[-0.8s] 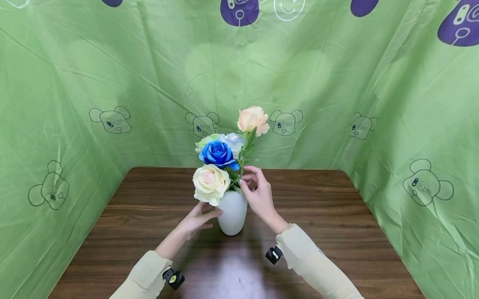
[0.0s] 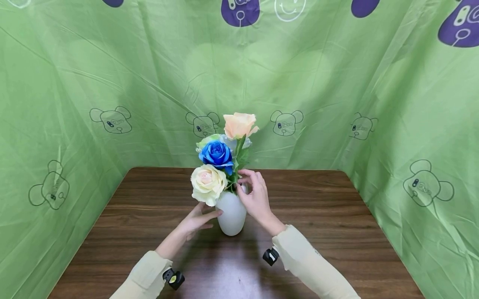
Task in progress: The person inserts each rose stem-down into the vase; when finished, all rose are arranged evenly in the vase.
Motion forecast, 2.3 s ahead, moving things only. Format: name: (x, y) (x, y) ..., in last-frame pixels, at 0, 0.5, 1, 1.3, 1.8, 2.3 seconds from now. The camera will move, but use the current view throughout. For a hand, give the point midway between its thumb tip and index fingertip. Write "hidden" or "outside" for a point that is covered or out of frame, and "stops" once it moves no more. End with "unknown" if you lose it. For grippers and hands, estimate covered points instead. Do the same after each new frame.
peach rose: (239, 140) (246, 146) (250, 151) (250, 150) (248, 160) (246, 169)
right hand: (236, 179) (239, 180) (242, 168) (241, 167) (237, 177) (237, 188)

